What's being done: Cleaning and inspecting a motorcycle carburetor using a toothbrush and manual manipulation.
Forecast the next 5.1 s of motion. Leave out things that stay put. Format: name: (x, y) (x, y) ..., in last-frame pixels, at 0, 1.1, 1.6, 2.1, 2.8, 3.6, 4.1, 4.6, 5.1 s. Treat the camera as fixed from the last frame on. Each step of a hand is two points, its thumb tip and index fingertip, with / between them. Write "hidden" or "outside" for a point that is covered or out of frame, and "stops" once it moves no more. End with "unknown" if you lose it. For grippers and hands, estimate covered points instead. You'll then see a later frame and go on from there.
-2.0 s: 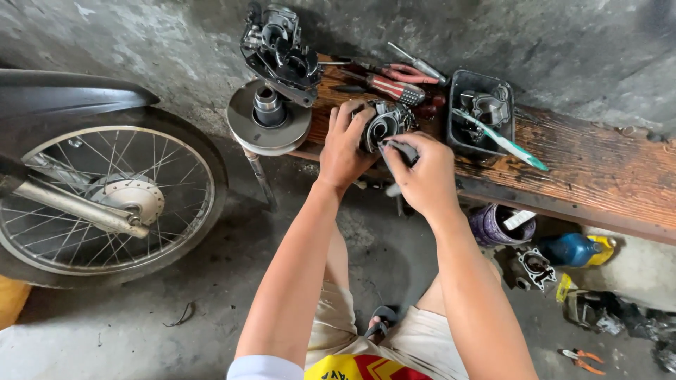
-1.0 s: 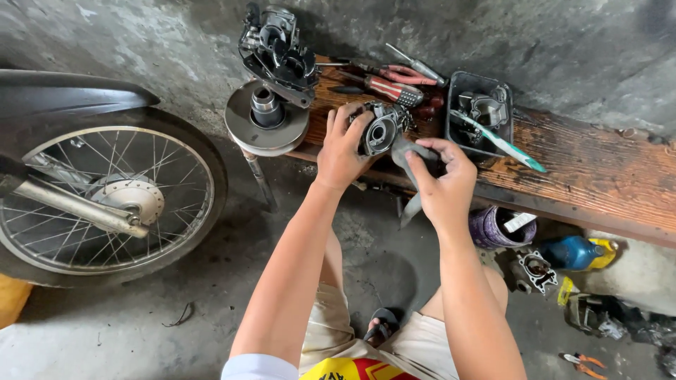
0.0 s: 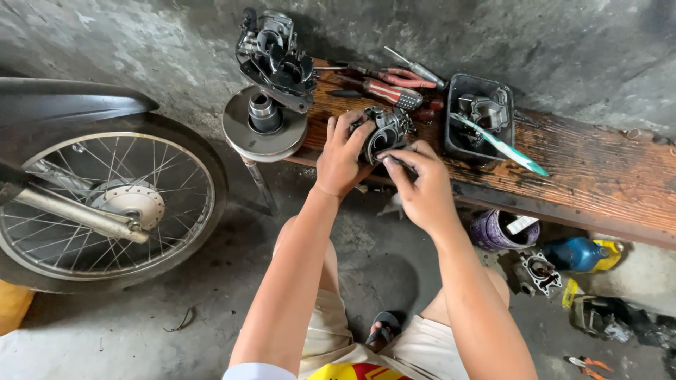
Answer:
silver metal carburetor body: (384, 132) (383, 129) (384, 130) (382, 128) (385, 128) (387, 135) (390, 129) (396, 134) (394, 120)
gray cleaning rag: (400, 177) (392, 161) (387, 199) (370, 198) (369, 184) (396, 189) (401, 190) (417, 179) (417, 173)
left hand: (376, 150)/(371, 125) (377, 143)/(372, 116) (376, 148)/(373, 118) (379, 143)/(371, 114) (372, 148)/(368, 117) (400, 146)/(374, 128) (396, 145)/(370, 120) (381, 125)/(391, 116) (404, 130)/(386, 103)
right hand: (387, 159)/(381, 158) (381, 139)/(383, 140) (388, 150)/(382, 146) (378, 137)/(382, 135) (391, 165)/(382, 149) (421, 151)/(419, 140) (411, 150)/(415, 133) (441, 120)/(433, 113) (453, 120)/(447, 97)

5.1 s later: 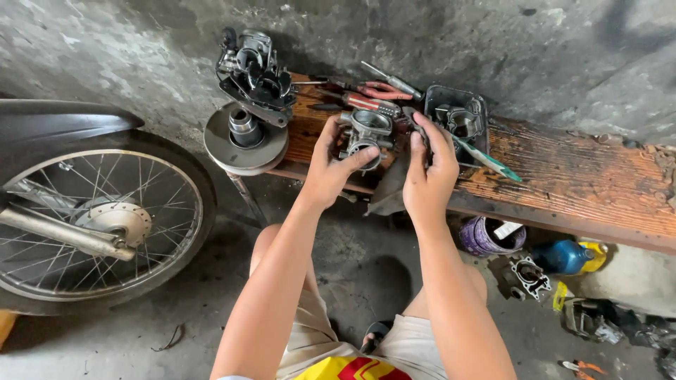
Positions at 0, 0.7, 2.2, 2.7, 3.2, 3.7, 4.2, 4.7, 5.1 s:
silver metal carburetor body: (368, 135) (349, 130) (345, 136) (348, 136) (352, 133) (356, 138) (362, 139) (358, 140) (355, 138)
gray cleaning rag: (392, 185) (369, 185) (364, 189) (360, 190) (365, 186) (363, 192) (365, 197) (369, 192) (365, 188)
left hand: (377, 144)/(360, 119) (363, 149)/(343, 114) (364, 134)/(328, 112) (358, 138)/(337, 114) (367, 149)/(346, 125) (358, 166)/(348, 129) (371, 160)/(343, 112) (370, 166)/(347, 110) (367, 167)/(339, 104)
right hand: (422, 133)/(416, 112) (365, 136)/(363, 133) (362, 149)/(361, 143) (379, 132)/(378, 129) (370, 140)/(373, 136) (369, 137)/(369, 136) (378, 149)/(381, 149) (372, 125)/(375, 116) (390, 115)/(390, 111)

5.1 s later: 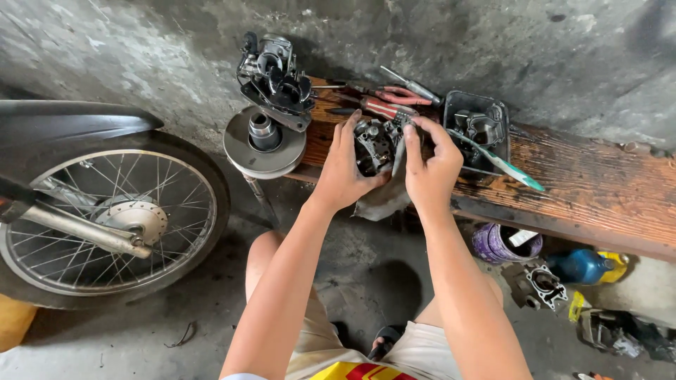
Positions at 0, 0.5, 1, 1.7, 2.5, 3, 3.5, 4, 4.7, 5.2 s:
left hand: (386, 174)/(360, 110) (386, 177)/(363, 117) (385, 178)/(363, 121) (386, 177)/(362, 125) (383, 176)/(365, 120) stops
right hand: (413, 123)/(412, 118) (388, 151)/(381, 150) (392, 131)/(392, 123) (373, 145)/(368, 143) (388, 159)/(381, 153) (416, 165)/(413, 158) (374, 160)/(379, 155) (410, 145)/(412, 147) (407, 162)/(406, 158) (392, 159)/(383, 153)

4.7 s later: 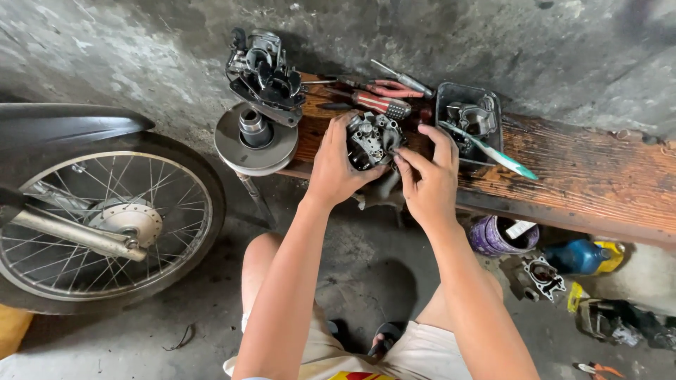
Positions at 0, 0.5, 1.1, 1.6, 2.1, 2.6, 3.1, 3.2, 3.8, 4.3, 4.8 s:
gray cleaning rag: (384, 185) (382, 193) (387, 180) (381, 191) (386, 196) (383, 195) (378, 193) (379, 193) (380, 196) (381, 192) (379, 203)
right hand: (400, 154)/(399, 151) (384, 152)/(376, 147) (396, 137)/(399, 129) (398, 154)/(399, 149) (386, 136)/(392, 141) (396, 140)/(400, 142) (400, 150)/(395, 148) (399, 147)/(393, 148) (385, 144)/(380, 142) (388, 149)/(378, 153) (406, 158)/(398, 159)

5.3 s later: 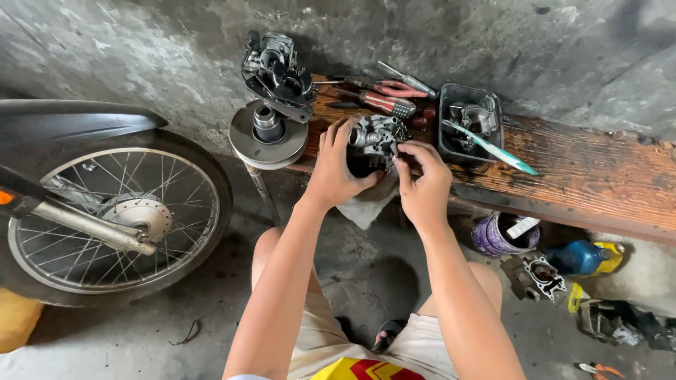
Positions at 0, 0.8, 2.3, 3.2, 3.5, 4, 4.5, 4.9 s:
silver metal carburetor body: (375, 140) (375, 134) (373, 131) (371, 127) stops
gray cleaning rag: (372, 198) (396, 168) (390, 163) (390, 160) (378, 177) stops
left hand: (378, 174)/(360, 116) (379, 157)/(363, 115) (380, 151)/(364, 109) (378, 146)/(359, 99) (378, 149)/(363, 111) (382, 150)/(361, 112) (375, 153)/(357, 121) (376, 149)/(357, 117)
right hand: (399, 154)/(400, 147) (406, 125)/(416, 119) (411, 116)/(409, 119) (422, 114)/(422, 115) (378, 131)/(380, 128) (382, 138)/(384, 140) (400, 151)/(401, 153) (400, 127)/(395, 125)

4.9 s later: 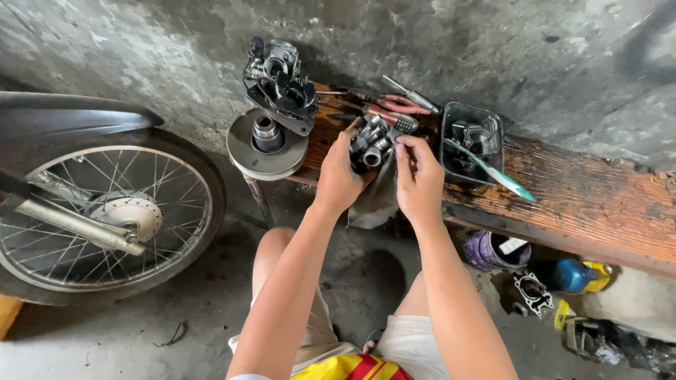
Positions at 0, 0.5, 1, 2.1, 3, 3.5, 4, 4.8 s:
gray cleaning rag: (378, 193) (380, 194) (374, 197) (368, 198) (369, 201) (377, 159) (372, 196) (399, 199)
left hand: (377, 165)/(360, 132) (380, 167)/(361, 129) (380, 166)/(359, 129) (381, 166)/(359, 131) (369, 168)/(354, 132) (367, 158)/(355, 127) (360, 160)/(346, 138) (381, 152)/(351, 130)
right hand: (402, 145)/(398, 142) (389, 123)/(379, 124) (390, 145)/(390, 133) (380, 160)/(379, 164) (370, 163)/(370, 166) (358, 181)/(371, 162) (380, 167)/(378, 183) (398, 167)/(400, 163)

